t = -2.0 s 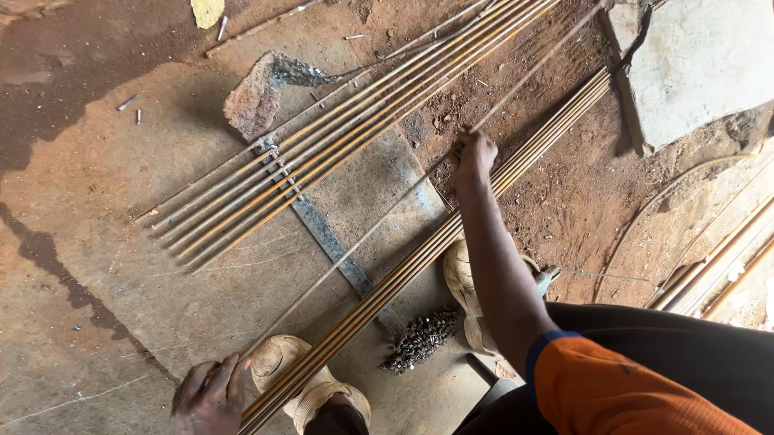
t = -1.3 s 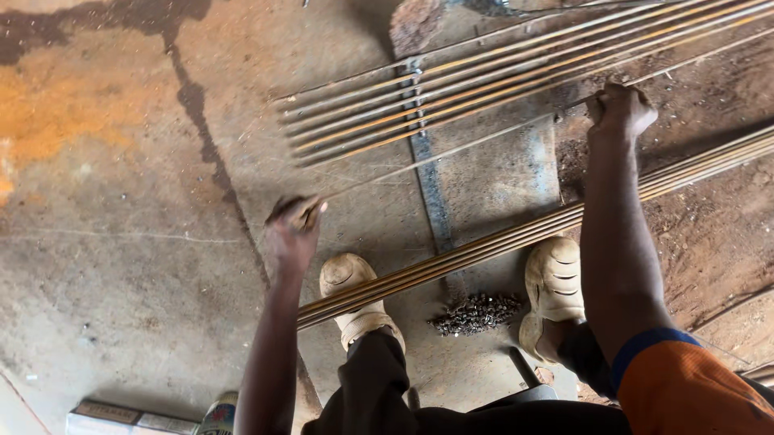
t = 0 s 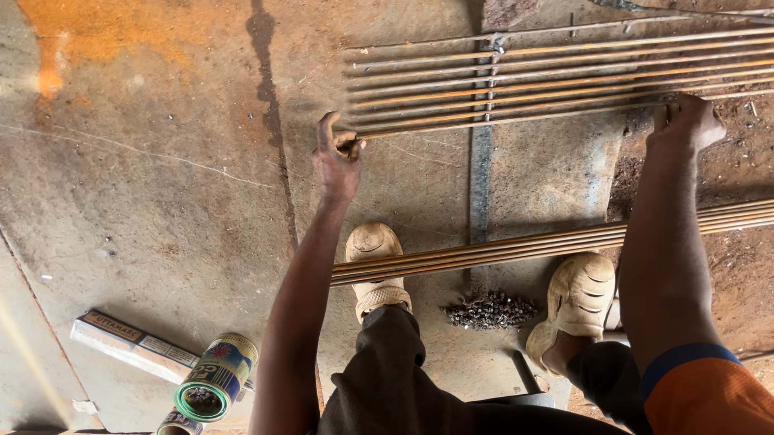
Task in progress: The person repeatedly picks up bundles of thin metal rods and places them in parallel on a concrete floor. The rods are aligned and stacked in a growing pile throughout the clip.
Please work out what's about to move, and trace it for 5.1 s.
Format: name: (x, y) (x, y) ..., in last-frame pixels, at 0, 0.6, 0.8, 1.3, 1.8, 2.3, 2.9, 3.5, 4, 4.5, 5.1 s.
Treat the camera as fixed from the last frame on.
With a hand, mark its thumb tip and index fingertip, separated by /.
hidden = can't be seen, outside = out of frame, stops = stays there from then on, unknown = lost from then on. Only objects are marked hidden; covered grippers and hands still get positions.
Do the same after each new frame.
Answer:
small metal spacer piece: hidden hidden hidden hidden hidden hidden (489, 206) (483, 166) (480, 129) (480, 129) hidden
left hand: (362, 132)/(338, 100) (366, 126)/(340, 92) (364, 128)/(337, 95) (350, 132)/(324, 100) (284, 187)/(251, 166) (276, 200)/(249, 181) (304, 234)/(305, 221) (318, 267)/(319, 275) (312, 266)/(317, 276) (307, 260)/(311, 261) (286, 257)/(289, 238)
right hand: (696, 79)/(702, 101) (711, 68)/(692, 96) (714, 65)/(692, 92) (683, 86)/(707, 87) (520, 307)/(510, 295) (522, 304)/(515, 299) (493, 205)/(486, 196) (486, 159)/(483, 157) (486, 123)/(483, 120) (486, 125)/(481, 125) (652, 173)/(704, 176)

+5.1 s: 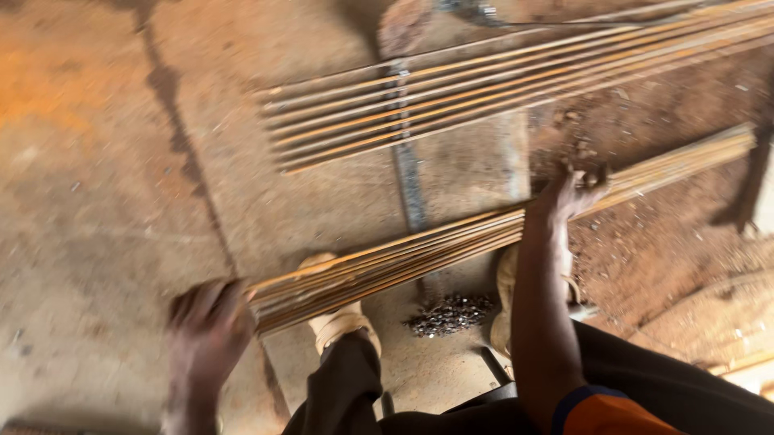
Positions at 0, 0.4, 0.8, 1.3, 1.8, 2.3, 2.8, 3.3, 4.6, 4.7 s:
thin rusty metal rod: (502, 213) (492, 206) (541, 163) (526, 142) (515, 122) (514, 119) (515, 119) (522, 118) stops
small metal spacer piece: hidden hidden hidden hidden hidden hidden hidden hidden (421, 212) (420, 196)
left hand: (239, 306)/(239, 285) (238, 280)/(237, 268) (311, 267)/(309, 256) (313, 227)/(307, 219) (300, 186)/(288, 168) (299, 184)/(266, 150) (298, 179)/(263, 149) (248, 229)/(205, 207) (277, 295)/(277, 287) (277, 294)/(277, 286)
right hand: (563, 162)/(603, 157) (558, 171)/(557, 165) (602, 125)/(599, 121) (585, 109)/(592, 112) (566, 89)/(575, 97) (560, 92)/(579, 107) (563, 87)/(567, 99) (497, 237)/(495, 227) (423, 203)/(419, 207) (422, 188)/(419, 190)

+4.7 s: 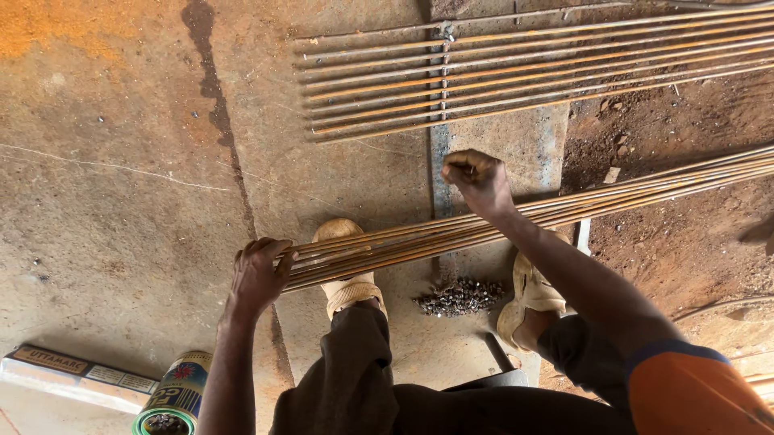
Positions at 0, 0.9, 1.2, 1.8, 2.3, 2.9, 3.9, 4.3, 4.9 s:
thin rusty metal rod: hidden hidden hidden hidden (519, 204) (570, 165) (565, 116) (561, 111) (558, 111)
small metal spacer piece: (446, 170) (445, 127) (445, 126) hidden hidden hidden hidden hidden hidden
left hand: (290, 253)/(291, 246) (296, 256)/(294, 248) (296, 255)/(296, 245) (278, 249)/(287, 245) (256, 250)/(260, 238) (281, 240)/(284, 232) (323, 167)/(301, 153) (317, 160)/(284, 130) (323, 155)/(295, 120)
right hand: (450, 162)/(446, 164) (450, 128)/(446, 125) (455, 123)/(450, 123) (478, 130)/(480, 126) (595, 175)/(633, 185) (629, 140)/(627, 135) (634, 88)/(639, 102) (628, 89)/(639, 106) (636, 80)/(632, 87)

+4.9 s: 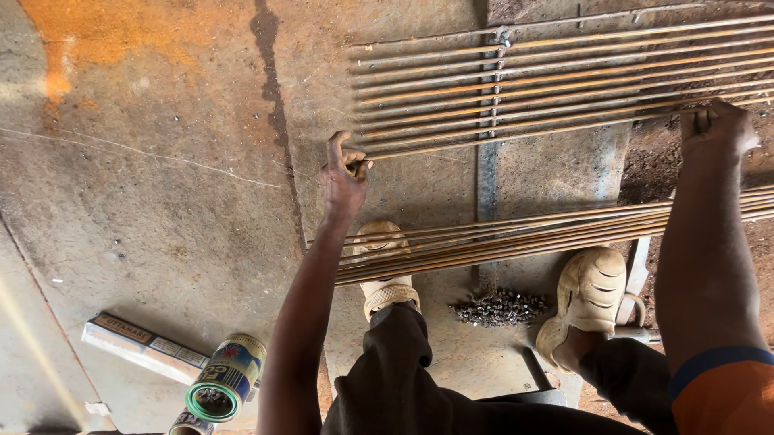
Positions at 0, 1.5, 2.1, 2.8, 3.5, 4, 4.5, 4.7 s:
thin rusty metal rod: hidden hidden (603, 213) (598, 213) (591, 212) (570, 208) (637, 167) (636, 161)
small metal spacer piece: hidden hidden (518, 210) (493, 143) (490, 146) hidden hidden hidden
left hand: (369, 157)/(345, 123) (308, 202)/(271, 178) (324, 240)/(322, 240) (324, 247)/(319, 241) (308, 242)/(305, 234) (297, 235)/(296, 227) (358, 232)/(357, 220) (365, 223)/(366, 213)
right hand: (721, 87)/(715, 95) (516, 305)/(509, 294) (521, 197)/(514, 201) (496, 141)/(493, 140) (656, 136)/(654, 124) (658, 183)/(660, 181) (707, 143)/(710, 140) (712, 134)/(708, 132)

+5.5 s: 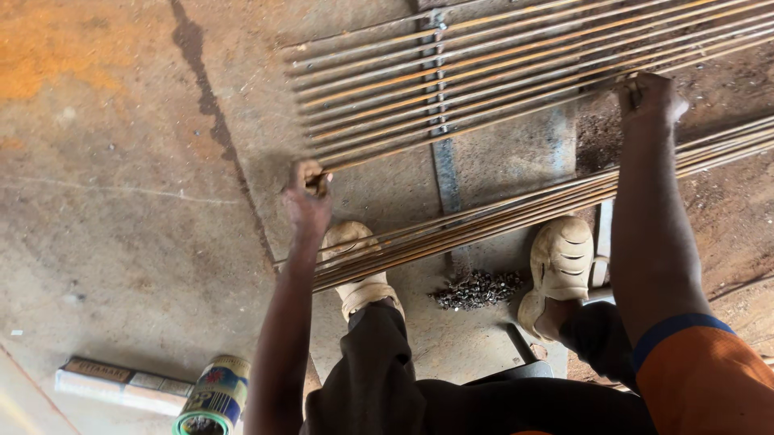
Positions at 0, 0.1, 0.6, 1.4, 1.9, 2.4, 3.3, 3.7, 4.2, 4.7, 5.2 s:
bundle of thin metal rods: (550, 203) (550, 203) (550, 203) (550, 203) (550, 203) (550, 203) (568, 238) (565, 216) (566, 207) stops
small metal spacer piece: hidden hidden hidden hidden hidden (493, 262) (486, 187) (466, 175) (448, 141) stops
left hand: (325, 167)/(314, 152) (330, 171)/(306, 153) (331, 167)/(300, 146) (293, 195)/(257, 177) (283, 218)/(251, 202) (280, 230)/(256, 217) (347, 279)/(328, 290) (330, 275)/(318, 279) (310, 283)/(306, 282) stops
right hand: (647, 61)/(651, 80) (661, 55)/(653, 72) (638, 61)/(651, 69) (542, 206)/(540, 188) (495, 279)/(484, 273) (493, 257)/(490, 261) (487, 169)/(480, 164) (475, 166)/(474, 160) (455, 137)/(451, 134) (451, 139)/(450, 138) (458, 138)/(449, 138)

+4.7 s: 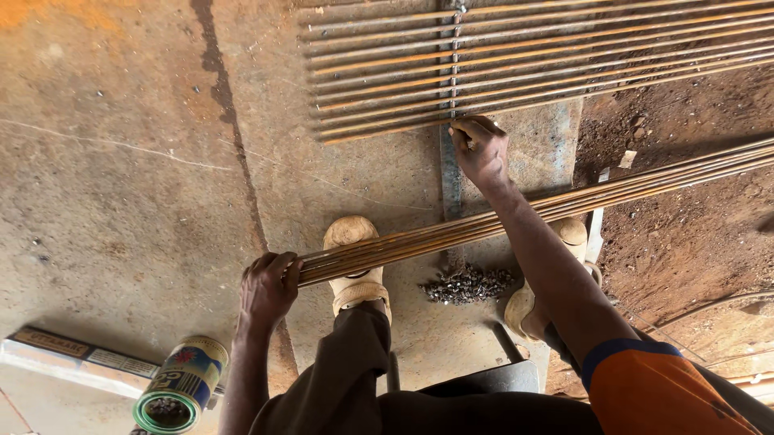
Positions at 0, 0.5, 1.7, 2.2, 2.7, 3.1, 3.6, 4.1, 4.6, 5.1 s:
thin rusty metal rod: hidden hidden (555, 172) (584, 139) (570, 123) (572, 109) (568, 108) (573, 107) stops
left hand: (297, 262)/(294, 258) (295, 262)/(292, 259) (286, 252)/(284, 244) (324, 220)/(321, 213) (330, 179)/(331, 169) (326, 159)/(311, 134) (328, 155)/(301, 119) (326, 152)/(303, 120) (305, 175)/(276, 147) (278, 209)/(245, 187)
right hand: (456, 127)/(455, 125) (462, 128)/(454, 126) (629, 143)/(629, 138) (650, 119)/(646, 113) (633, 93)/(645, 106) (627, 86)/(645, 107) (625, 86)/(647, 102) (628, 79)/(637, 92) (582, 129)/(576, 129) (473, 274)/(462, 264)

